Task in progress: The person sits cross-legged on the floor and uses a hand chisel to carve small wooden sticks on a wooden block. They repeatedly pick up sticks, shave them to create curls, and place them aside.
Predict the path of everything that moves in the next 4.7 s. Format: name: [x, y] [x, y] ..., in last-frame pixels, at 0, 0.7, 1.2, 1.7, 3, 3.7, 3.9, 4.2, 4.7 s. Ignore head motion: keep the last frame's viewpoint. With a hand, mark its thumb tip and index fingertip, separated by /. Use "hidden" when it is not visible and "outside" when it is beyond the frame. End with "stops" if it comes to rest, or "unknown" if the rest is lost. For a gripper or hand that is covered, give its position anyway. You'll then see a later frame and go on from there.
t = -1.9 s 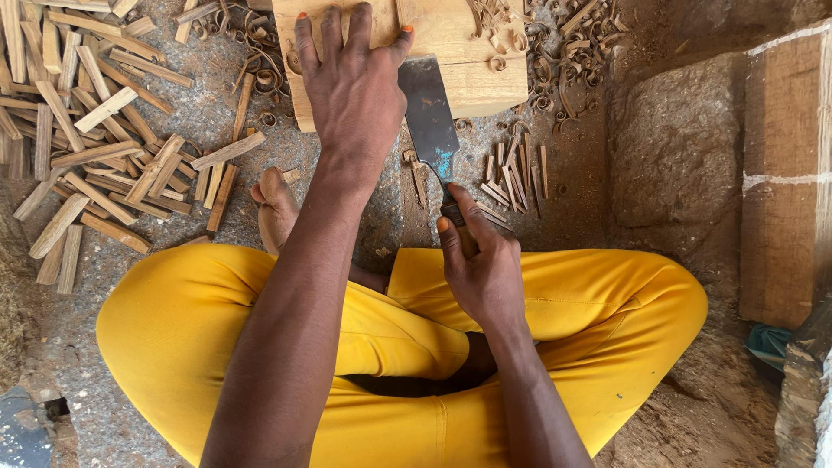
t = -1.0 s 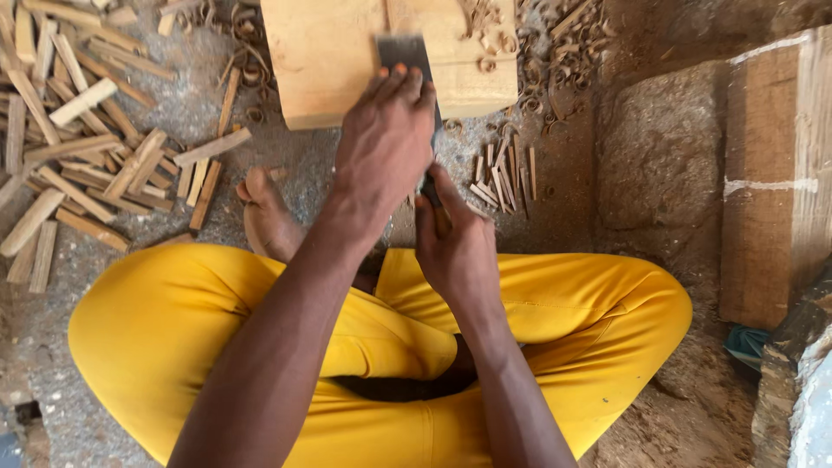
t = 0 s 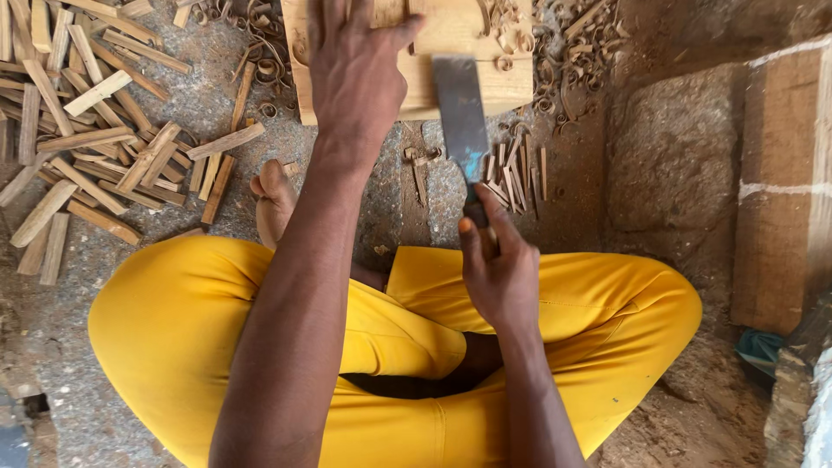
wide chisel with blue-marked blade: [469, 165] [457, 163] [456, 161] [447, 152] [483, 137] [508, 148] [476, 154] [458, 165] [448, 157]
thin shaved wooden stick: [408, 26] [415, 23] hidden hidden outside [433, 23] [442, 12] [433, 15] [432, 19]
left hand: [371, 52]/[416, 20] [386, 60]/[415, 33] [390, 62]/[415, 29] [398, 76]/[431, 46] [412, 43]/[407, 37] [409, 64]/[412, 28] [394, 59]/[419, 26] [381, 57]/[415, 22] [377, 44]/outside
right hand: [468, 222]/[481, 189] [454, 223]/[468, 187] [453, 222]/[466, 186] [444, 211]/[453, 174] [474, 190]/[487, 162] [499, 198]/[512, 171] [474, 212]/[484, 183] [458, 223]/[467, 192] [448, 213]/[454, 182]

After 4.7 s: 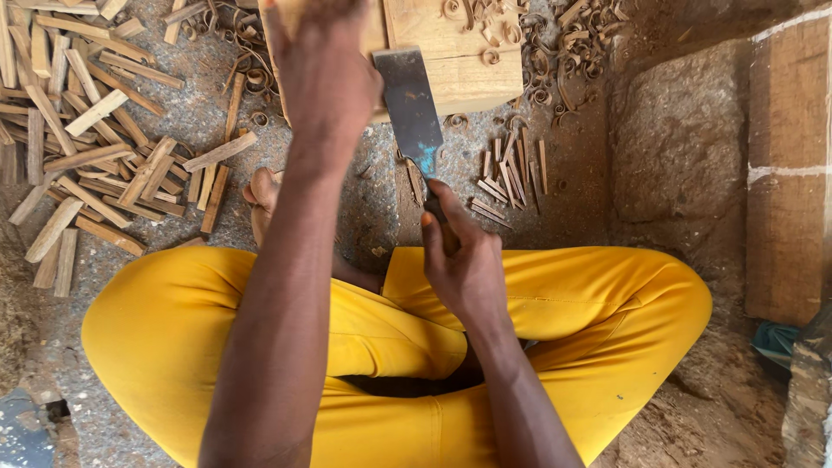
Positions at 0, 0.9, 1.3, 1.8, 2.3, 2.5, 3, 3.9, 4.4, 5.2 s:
wide chisel with blue-marked blade: [425, 157] [447, 114] [433, 167] [399, 104] [450, 78] [453, 145] [415, 129] [450, 138] [443, 149] [409, 111]
thin shaved wooden stick: [387, 22] [387, 22] [387, 22] [387, 22] [387, 22] [352, 6] outside outside outside outside
left hand: [344, 45]/outside [335, 65]/[349, 22] [340, 55]/outside [365, 72]/[388, 60] [354, 49]/outside [361, 63]/[376, 4] [358, 56]/[380, 20] [383, 44]/[390, 28] [369, 50]/[378, 30] [335, 55]/outside
right hand: [429, 216]/[434, 183] [442, 174]/[449, 139] [439, 231]/[446, 196] [401, 147]/[408, 113] [441, 147]/[450, 110] [452, 203]/[466, 168] [422, 187]/[425, 156] [447, 192]/[463, 161] [440, 215]/[459, 177] [413, 177]/[422, 139]

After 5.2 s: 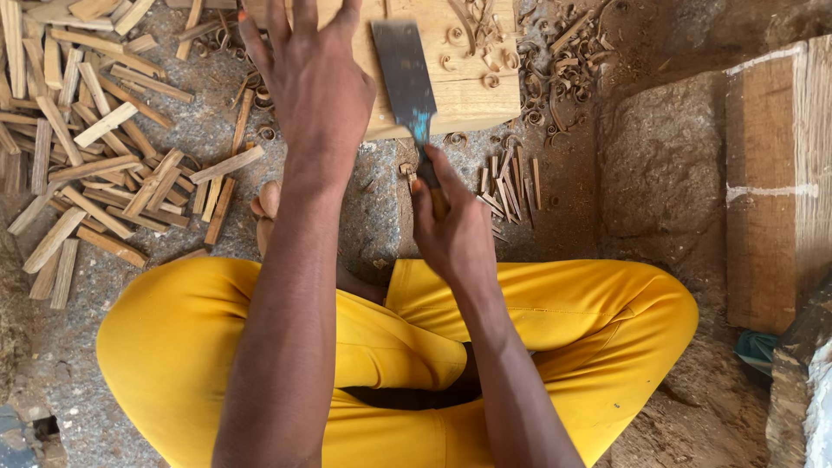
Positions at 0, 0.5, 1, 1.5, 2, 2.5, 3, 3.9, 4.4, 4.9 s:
wide chisel with blue-marked blade: [420, 125] [412, 98] [471, 190] [588, 181] [635, 168] [627, 167] [592, 174] [570, 179] [570, 175] [488, 148]
thin shaved wooden stick: [387, 10] [391, 18] [396, 27] [401, 36] [502, 159] [514, 174] hidden hidden hidden hidden
left hand: [350, 72]/outside [350, 58]/[360, 8] [391, 42]/[409, 21] [399, 39]/outside [508, 151]/[497, 118] [508, 131]/[502, 134] [149, 52]/[119, 24] [148, 99]/[168, 86] [154, 57]/[174, 49] [371, 12]/outside
right hand: [423, 186]/[431, 150] [416, 144]/[426, 103] [470, 251]/[482, 216] [579, 240]/[599, 197] [622, 221]/[632, 189] [615, 217]/[625, 186] [583, 228]/[598, 196] [567, 227]/[591, 196] [565, 227]/[589, 196] [490, 211]/[505, 172]

